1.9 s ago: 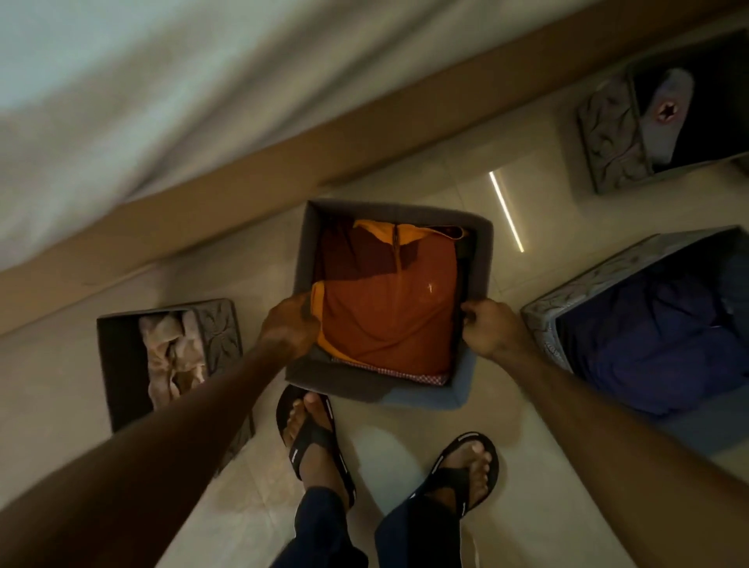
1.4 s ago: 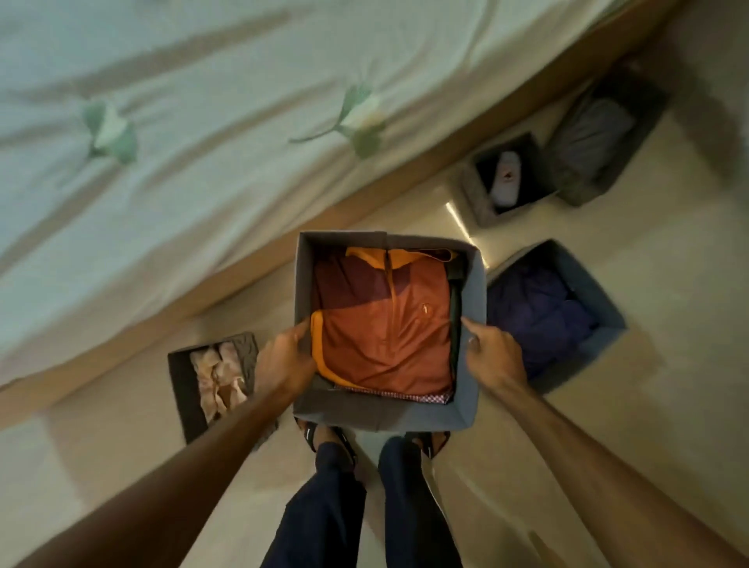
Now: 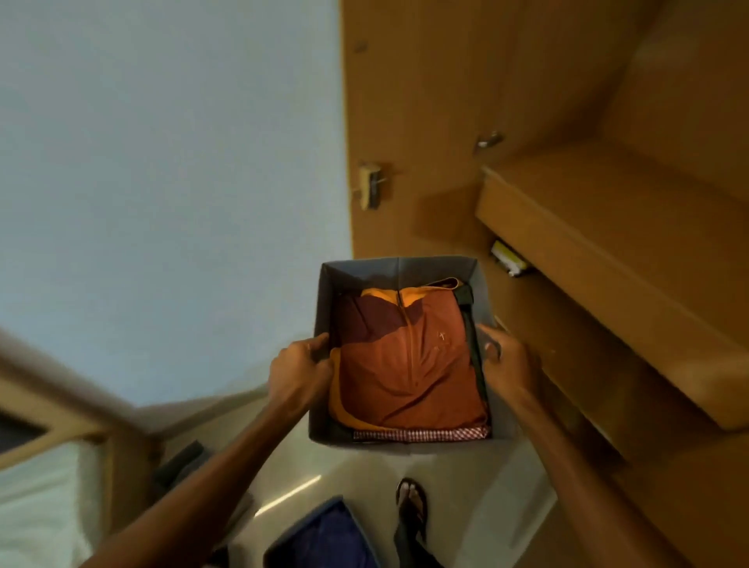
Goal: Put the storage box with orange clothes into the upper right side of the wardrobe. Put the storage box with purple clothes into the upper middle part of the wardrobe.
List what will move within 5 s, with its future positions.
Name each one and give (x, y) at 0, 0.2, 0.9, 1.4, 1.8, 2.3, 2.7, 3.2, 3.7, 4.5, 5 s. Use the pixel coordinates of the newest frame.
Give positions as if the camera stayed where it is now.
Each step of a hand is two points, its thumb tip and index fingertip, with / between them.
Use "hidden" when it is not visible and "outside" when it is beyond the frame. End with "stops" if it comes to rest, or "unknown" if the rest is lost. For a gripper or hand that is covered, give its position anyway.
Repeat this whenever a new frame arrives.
fabric storage box with orange clothes: (410, 355) (480, 272) (643, 208) (700, 257) outside outside outside outside outside stops
left hand: (327, 361)/(326, 333) (411, 259)/(411, 243) (584, 154)/(600, 145) (660, 181)/(673, 185) (702, 229)/(739, 210) (729, 236)/outside (729, 260)/outside outside (672, 208)/(681, 195) (419, 293)/(414, 286) (331, 514)/(324, 508)
right hand: (490, 347)/(477, 326) (563, 267)/(550, 250) (746, 210)/(741, 194) outside outside outside outside outside (739, 225)/outside (468, 255)/(457, 247) (355, 409)/(341, 408)

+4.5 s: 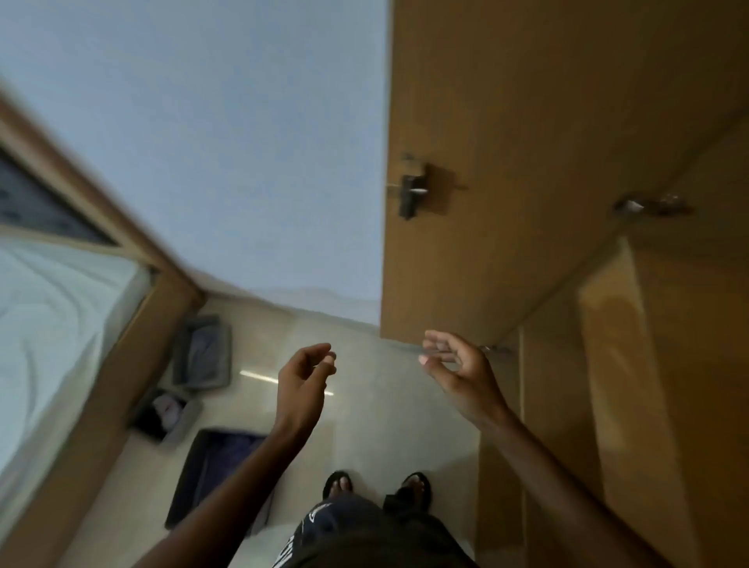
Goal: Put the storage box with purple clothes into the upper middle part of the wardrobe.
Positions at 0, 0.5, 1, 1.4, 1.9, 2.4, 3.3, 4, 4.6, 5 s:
fabric storage box with purple clothes: (217, 474) (217, 474) (217, 474) (209, 484) (233, 491) (199, 473) (212, 358) (601, 408) outside outside
left hand: (331, 361)/(333, 350) (87, 511)/(85, 501) (127, 515)/(129, 515) (181, 499)/(167, 496) (218, 519)/(212, 534) (176, 516)/(171, 512) (145, 364)/(163, 325) (515, 301)/(550, 278) outside outside
right hand: (421, 358)/(423, 335) (177, 435)/(174, 421) (185, 476)/(189, 473) (246, 505)/(253, 496) (256, 463)/(258, 453) (243, 436)/(233, 440) (308, 357)/(307, 333) outside outside outside

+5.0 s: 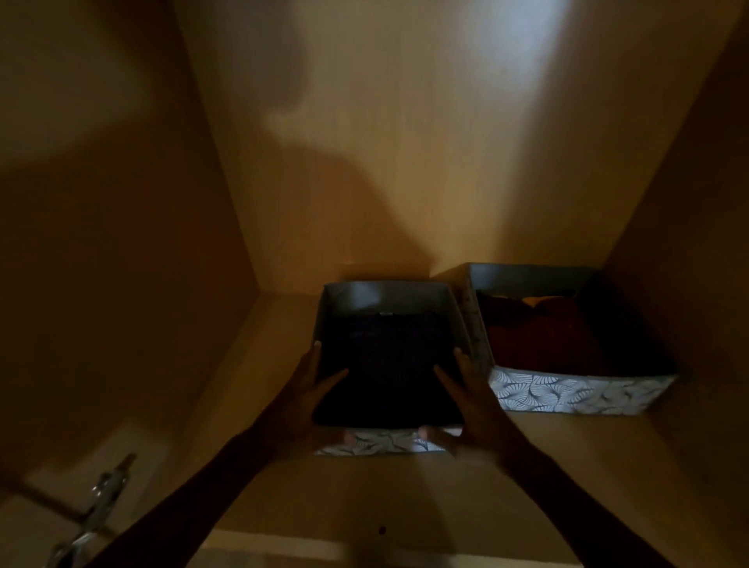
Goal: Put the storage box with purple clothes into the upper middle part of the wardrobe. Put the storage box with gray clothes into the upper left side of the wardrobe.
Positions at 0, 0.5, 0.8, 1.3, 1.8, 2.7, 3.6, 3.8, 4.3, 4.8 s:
fabric storage box with purple clothes: (390, 369) (399, 336) (394, 332) (394, 332) (404, 335) stops
left hand: (356, 430)/(348, 364) (363, 416)/(342, 354) (371, 413)/(343, 347) (364, 410)/(343, 354) (282, 567)/(274, 544) unknown
right hand: (421, 427)/(437, 362) (433, 421)/(449, 356) (432, 406)/(444, 338) (426, 404)/(442, 344) (376, 520)/(364, 485) unknown

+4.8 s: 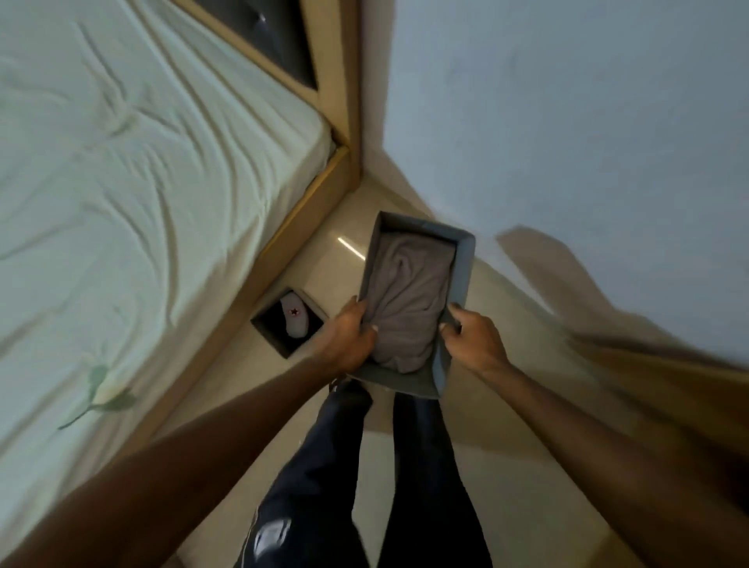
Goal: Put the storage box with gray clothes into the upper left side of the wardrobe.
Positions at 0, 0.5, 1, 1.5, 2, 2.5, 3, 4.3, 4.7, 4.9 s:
narrow fabric storage box with gray clothes: (411, 305) outside outside hidden hidden hidden hidden hidden hidden hidden
left hand: (374, 326)/(372, 306) outside/(608, 536) outside unknown
right hand: (446, 323)/(449, 304) outside outside unknown

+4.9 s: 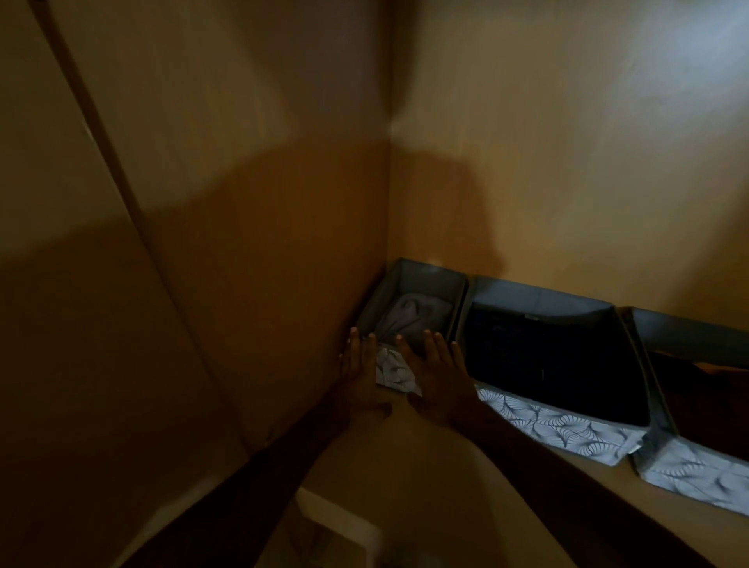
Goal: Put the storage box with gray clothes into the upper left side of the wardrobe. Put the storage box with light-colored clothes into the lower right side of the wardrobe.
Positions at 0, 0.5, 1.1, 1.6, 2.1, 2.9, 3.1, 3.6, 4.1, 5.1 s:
left hand: (404, 408)/(374, 327) outside/(302, 536) unknown
right hand: (400, 389)/(401, 332) (370, 561)/(368, 475) outside unknown

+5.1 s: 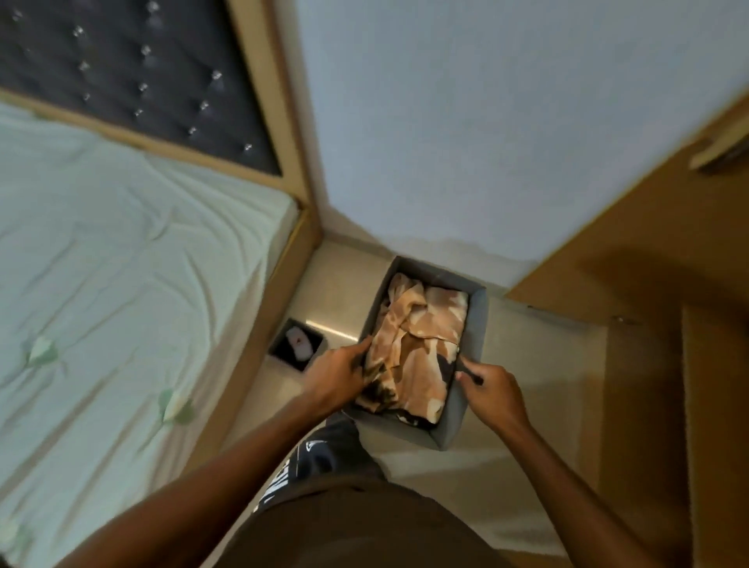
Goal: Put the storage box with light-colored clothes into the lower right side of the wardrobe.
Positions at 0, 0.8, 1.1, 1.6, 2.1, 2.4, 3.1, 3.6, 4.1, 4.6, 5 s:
fabric storage box with light-colored clothes: (414, 351) outside outside outside outside outside outside outside outside outside hidden
left hand: (372, 364)/(376, 336) outside outside outside outside outside outside outside outside (686, 348)/(685, 336) (475, 327)/(472, 313)
right hand: (459, 374)/(456, 355) outside outside outside outside outside outside outside outside (735, 403)/outside (551, 349)/(570, 318)

